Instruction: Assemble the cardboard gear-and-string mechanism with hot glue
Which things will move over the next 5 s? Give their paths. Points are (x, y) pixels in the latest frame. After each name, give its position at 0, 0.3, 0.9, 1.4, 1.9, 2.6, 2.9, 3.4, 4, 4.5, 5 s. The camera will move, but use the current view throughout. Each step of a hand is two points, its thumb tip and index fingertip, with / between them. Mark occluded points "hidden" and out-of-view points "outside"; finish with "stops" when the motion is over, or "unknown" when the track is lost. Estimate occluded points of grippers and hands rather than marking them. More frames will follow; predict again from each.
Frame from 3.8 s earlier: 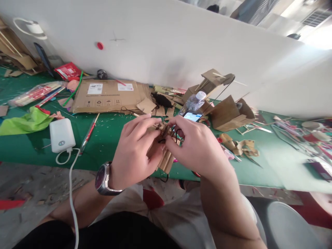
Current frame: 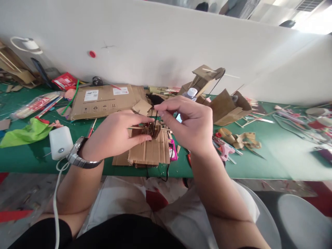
black string: (155, 123) (154, 126) (162, 128) (160, 129) (155, 129) (155, 131) (154, 128) (154, 131) (153, 130) (152, 130) hidden
left hand: (150, 135)/(153, 121) (150, 135)/(153, 123) (147, 134)/(150, 124) (146, 136)/(147, 124) (148, 135)/(146, 126) (145, 134)/(146, 126) (145, 133)/(145, 125) (145, 133)/(147, 125) (143, 133)/(146, 126) stops
right hand: (163, 110)/(154, 112) (161, 113)/(153, 115) (155, 132)/(151, 125) (155, 131)/(149, 126) (155, 132)/(148, 132) (153, 132)/(150, 133) (152, 130)/(147, 126) (153, 130)/(148, 131) (153, 130)/(149, 127) (151, 129)/(147, 130) (151, 126)/(147, 132)

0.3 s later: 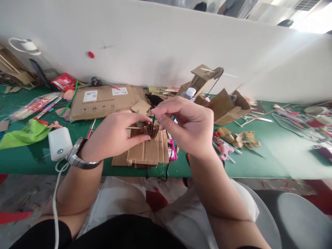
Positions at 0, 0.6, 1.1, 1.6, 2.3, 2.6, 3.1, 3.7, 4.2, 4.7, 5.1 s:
black string: (153, 126) (161, 127) (159, 129) (154, 128) (154, 131) (153, 128) (153, 131) (152, 130) (151, 130) hidden hidden
left hand: (149, 135)/(151, 123) (146, 134)/(149, 124) (145, 135)/(146, 124) (147, 135)/(145, 125) (144, 134)/(145, 126) (144, 133)/(144, 125) (143, 133)/(145, 125) (142, 133)/(145, 126) stops
right hand: (159, 113)/(151, 115) (153, 132)/(150, 125) (154, 131)/(148, 126) (153, 132)/(147, 132) (152, 132)/(149, 133) (151, 130)/(146, 126) (152, 130)/(147, 131) (152, 130)/(148, 127) (150, 129)/(146, 130) (150, 126)/(146, 132) (149, 124)/(145, 130)

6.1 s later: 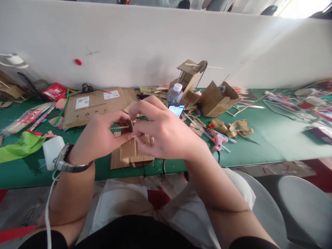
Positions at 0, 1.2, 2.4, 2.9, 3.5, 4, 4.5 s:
cardboard gear mechanism with skewer axle: (134, 147) (137, 144) (137, 140) (136, 141) stops
pink hot glue gun: (219, 141) (219, 141) (219, 141) (218, 140) (234, 126) (222, 120) (214, 117)
left hand: (132, 130)/(133, 125) (136, 132)/(137, 122) (139, 129)/(140, 121) (140, 131)/(139, 121) (140, 131)/(139, 122) (138, 131)/(139, 121) (134, 132)/(137, 119)
right hand: (142, 130)/(141, 139) (189, 108)/(193, 128) (215, 116)/(216, 111) (209, 146)/(220, 137) (230, 128)/(236, 128) (222, 129)/(219, 126) (214, 129)/(208, 126)

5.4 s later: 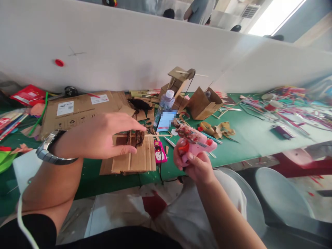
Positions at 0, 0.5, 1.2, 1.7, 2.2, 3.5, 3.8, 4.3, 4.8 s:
cardboard gear mechanism with skewer axle: (131, 154) (142, 151) (142, 151) (128, 153) stops
black string: (141, 137) (147, 150) (151, 147) stops
pink hot glue gun: (196, 141) (198, 140) (191, 149) (165, 176) (157, 176) (145, 180) (145, 179) (146, 177) (151, 175)
left hand: (137, 150)/(145, 132) (121, 193)/(144, 181) (126, 146)/(131, 127) (127, 142)/(132, 129) (129, 144)/(132, 132) (126, 145)/(129, 133) stops
right hand: (188, 154)/(181, 147) (190, 150)/(184, 145) (188, 156)/(175, 148) (156, 180)/(154, 171) (152, 178)/(149, 168) (152, 174)/(147, 171) (154, 175)/(144, 165) (154, 173)/(145, 163) (151, 174)/(148, 164)

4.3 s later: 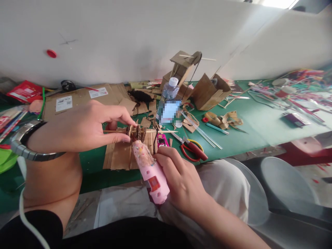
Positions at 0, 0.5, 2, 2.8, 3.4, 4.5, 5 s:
left hand: (131, 139)/(131, 127) (130, 139)/(131, 126) (128, 141)/(132, 127) (126, 131)/(131, 121) (128, 136)/(130, 123) stops
right hand: (159, 167)/(149, 157) (156, 168)/(153, 159) (158, 168)/(155, 164) (157, 168)/(155, 163) (156, 167)/(155, 164) (156, 169)/(156, 167) (157, 169)/(153, 164)

